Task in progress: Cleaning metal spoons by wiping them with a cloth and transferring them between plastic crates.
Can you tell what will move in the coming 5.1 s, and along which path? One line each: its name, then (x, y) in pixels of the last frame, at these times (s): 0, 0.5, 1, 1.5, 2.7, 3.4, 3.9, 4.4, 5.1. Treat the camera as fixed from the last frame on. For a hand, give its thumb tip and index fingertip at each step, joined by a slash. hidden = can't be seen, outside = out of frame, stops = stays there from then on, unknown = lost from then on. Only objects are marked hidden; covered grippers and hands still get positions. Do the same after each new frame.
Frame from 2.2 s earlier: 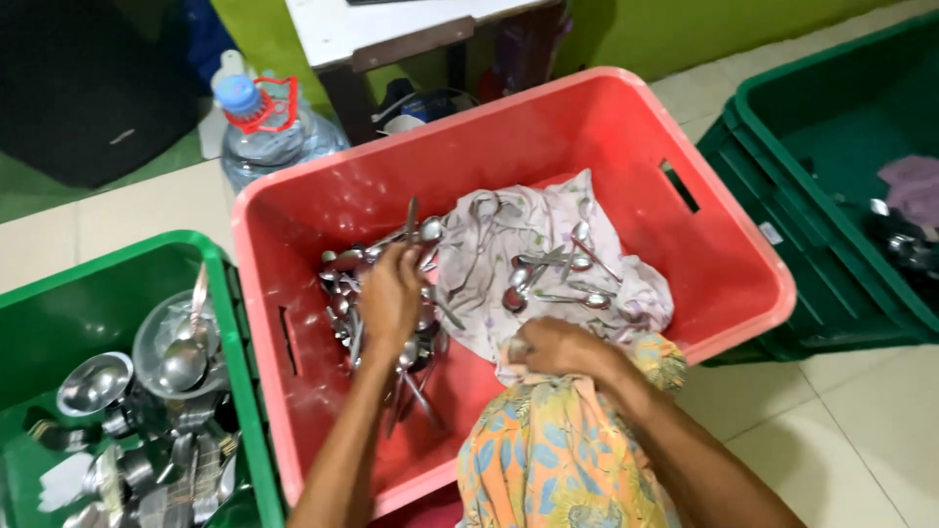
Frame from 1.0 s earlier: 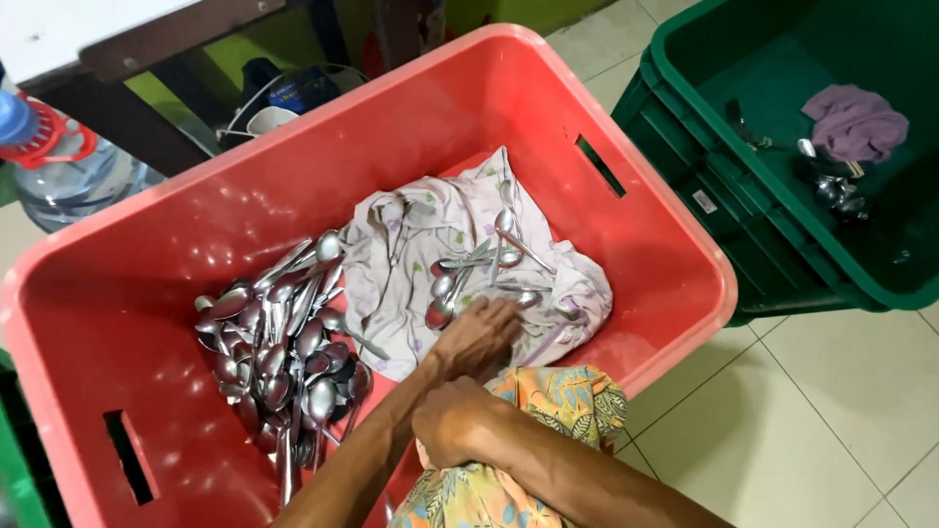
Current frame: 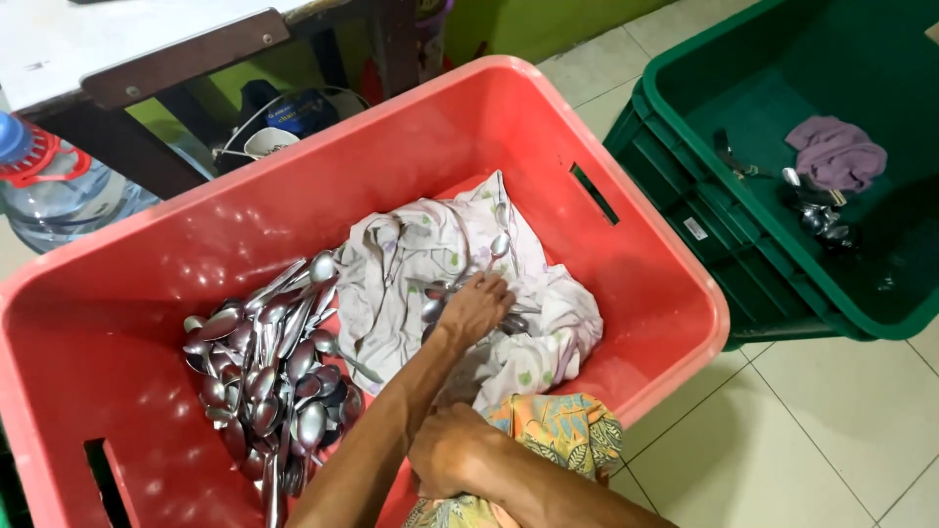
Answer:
orange floral cloth: (536, 452) (510, 464) (492, 487) (493, 491) (494, 500) (498, 515) (490, 494) (490, 497) (491, 514)
metal spoon: (491, 305) (473, 272) (416, 291) (406, 325) (408, 363) hidden hidden hidden hidden
left hand: (501, 305)/(503, 295) (468, 240)/(461, 253) (397, 319)/(426, 325) (404, 348)/(428, 366) (405, 365)/(424, 396) (392, 372)/(407, 367) (384, 383)/(397, 381) (403, 377)/(406, 374) (400, 388)/(401, 394)
right hand: (426, 483)/(440, 462) (424, 469)/(437, 460) (458, 326)/(471, 311) (411, 360)/(403, 356) (421, 352)/(424, 346) (411, 334)/(410, 341) (397, 359)/(395, 342) (383, 354)/(400, 365) (386, 371)/(391, 342)

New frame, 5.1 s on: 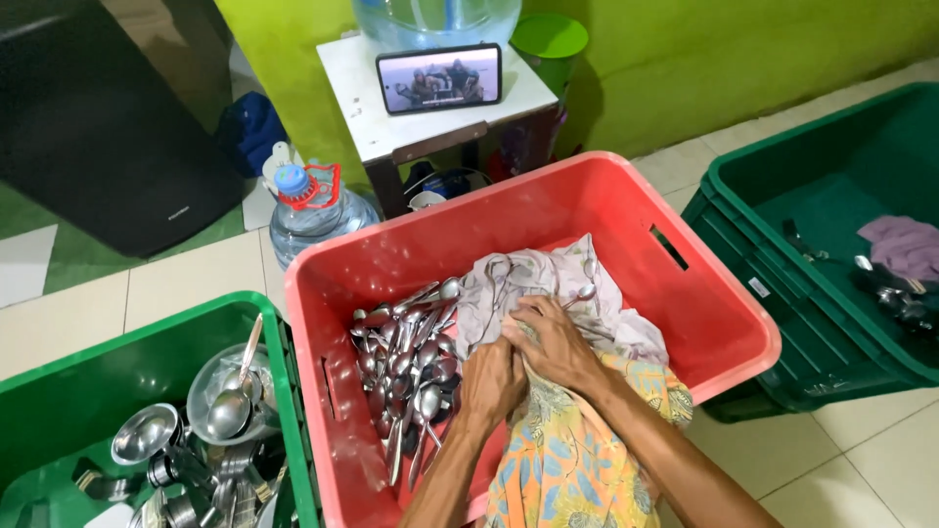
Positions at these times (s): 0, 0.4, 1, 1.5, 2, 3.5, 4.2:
metal spoon: hidden (521, 338) (529, 340) (551, 332) (541, 305) (550, 384) (475, 308)
left hand: (513, 351)/(511, 360) (527, 347)/(523, 358) (530, 347)/(527, 359) (550, 351)/(545, 358) (531, 344)/(534, 326) (506, 327)/(511, 328) (441, 310)/(445, 303)
right hand: (508, 333)/(509, 319) (539, 304)/(537, 320) (540, 311)/(537, 323) (588, 288)/(580, 304) (528, 303)/(526, 308) (508, 350)/(529, 367) (560, 305)/(554, 268)

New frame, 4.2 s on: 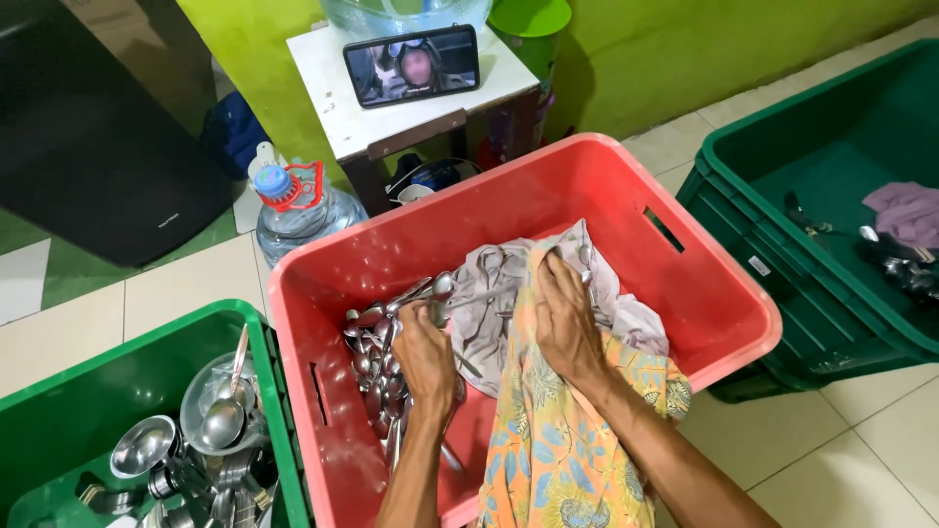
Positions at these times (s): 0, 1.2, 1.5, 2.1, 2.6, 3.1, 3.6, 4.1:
orange floral cloth: (565, 425) (565, 444) (561, 445) (563, 451) (560, 439) (565, 441) (558, 429) (564, 432)
metal spoon: (458, 305) (476, 329) (465, 332) (452, 327) (465, 300) (499, 317) (504, 313) (494, 297)
left hand: (423, 309)/(427, 302) (452, 309)/(459, 310) (433, 304)/(439, 306) (399, 295)/(404, 295) (457, 333)/(473, 328) (489, 337)/(500, 355) (480, 330)/(500, 342) (484, 325)/(496, 329)
right hand: (543, 298)/(535, 260) (492, 342)/(504, 353) (488, 348)/(502, 360) (497, 347)/(510, 364) (521, 309)/(504, 295) (502, 320)/(505, 319) (541, 276)/(541, 278) (539, 281)/(540, 282)

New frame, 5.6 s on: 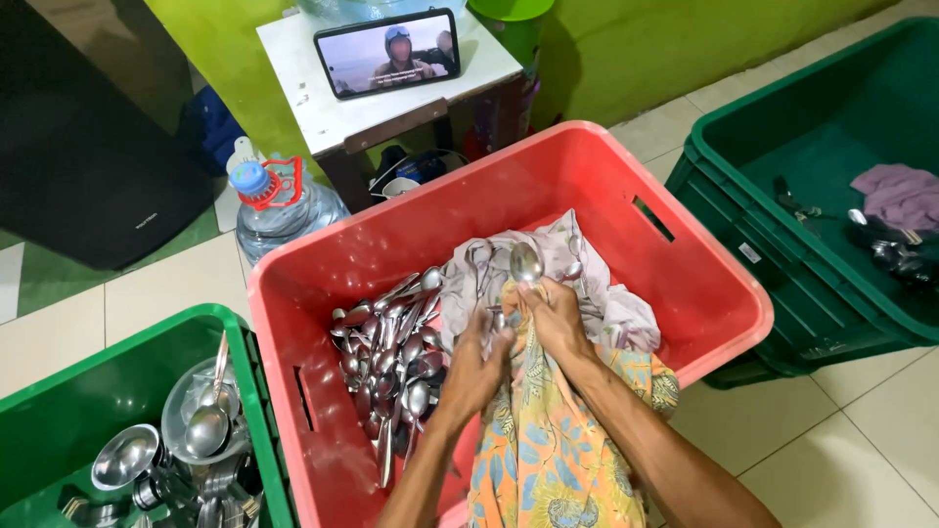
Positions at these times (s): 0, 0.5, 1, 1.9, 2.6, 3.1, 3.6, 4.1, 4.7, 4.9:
orange floral cloth: (558, 437) (560, 447) (562, 451) (561, 444) (586, 458) (595, 435) (594, 429) (584, 434) stops
metal spoon: (531, 286) (510, 294) (469, 335) (331, 299) (417, 304) stops
metal spoon: hidden hidden hidden hidden hidden (507, 318) (506, 322) (513, 279) (525, 280) (514, 310)
left hand: (512, 337)/(496, 314) (488, 336)/(483, 308) (451, 330)/(463, 306) (344, 306)/(347, 300) (451, 358)/(443, 340) (499, 331)/(494, 335) (504, 323)/(483, 301) (484, 331)/(497, 334) (487, 335)/(500, 348) (489, 333)/(502, 348)
right hand: (519, 287)/(512, 297) (509, 296)/(512, 329) (476, 360)/(486, 369) (532, 317)/(546, 308) (578, 356)/(588, 349) (585, 349)/(590, 353) (580, 343)/(586, 346) (546, 303)/(528, 267) (518, 329)/(488, 305) (546, 292)/(527, 261)

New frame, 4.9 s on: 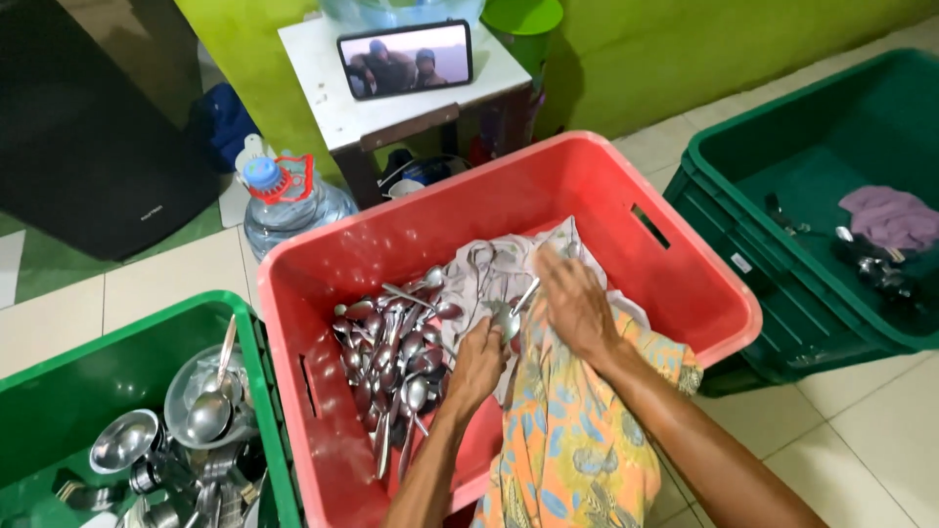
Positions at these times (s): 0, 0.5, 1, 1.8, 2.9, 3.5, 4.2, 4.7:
orange floral cloth: (580, 425) (563, 423) (560, 427) (561, 428) (566, 428) (563, 435) (557, 422) (561, 428)
metal spoon: (521, 304) (518, 274) (544, 277) (529, 270) (548, 264) (515, 304) (502, 293) (512, 303)
left hand: (497, 325)/(508, 339) (494, 328)/(503, 336) (509, 339)/(515, 346) (501, 333)/(508, 325) (536, 345)/(526, 369) (488, 329)/(498, 307) (500, 331)/(513, 325) (502, 330)/(523, 345)
right hand: (552, 288)/(536, 257) (546, 292)/(532, 268) (534, 295)/(531, 288) (521, 303)/(512, 304) (543, 287)/(532, 300) (514, 327)/(514, 333) (525, 290)/(517, 282) (538, 278)/(541, 288)

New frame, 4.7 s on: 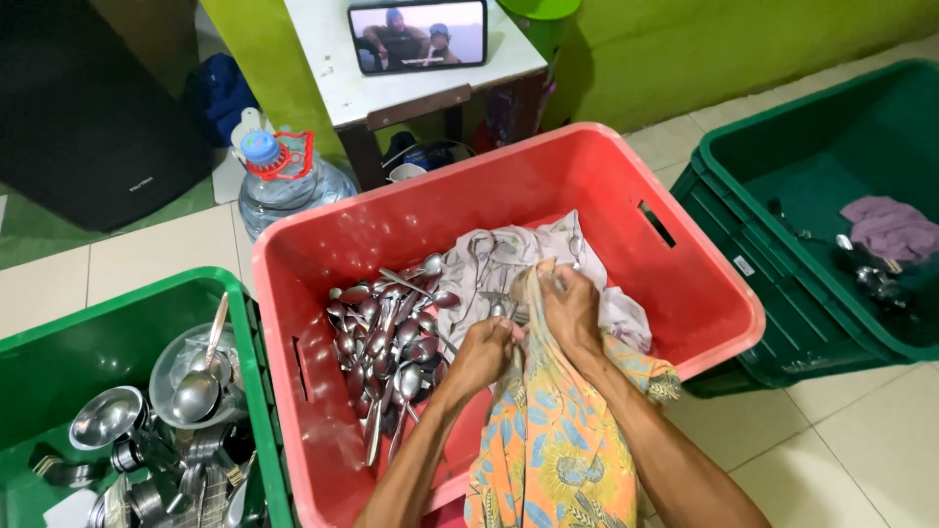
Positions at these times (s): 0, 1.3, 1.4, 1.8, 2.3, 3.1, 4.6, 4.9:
orange floral cloth: (560, 428) (572, 435) (567, 435) (566, 440) (564, 449) (563, 449) (558, 425) (557, 425)
metal spoon: (516, 301) (509, 324) (511, 318) (505, 314) (450, 315) (392, 310) (366, 328) (366, 328)
left hand: (506, 327)/(526, 343) (501, 339)/(513, 335) (513, 343)/(510, 319) (477, 297)/(458, 295) (439, 310)/(452, 320) (416, 296)/(407, 289) (500, 328)/(503, 329) (494, 326)/(500, 327)
right hand: (544, 277)/(547, 286) (506, 312)/(507, 304) (506, 316)/(512, 305) (508, 315)/(505, 316) (490, 355)/(489, 351) (508, 420)/(515, 416) (512, 301)/(500, 292) (498, 309)/(494, 292)

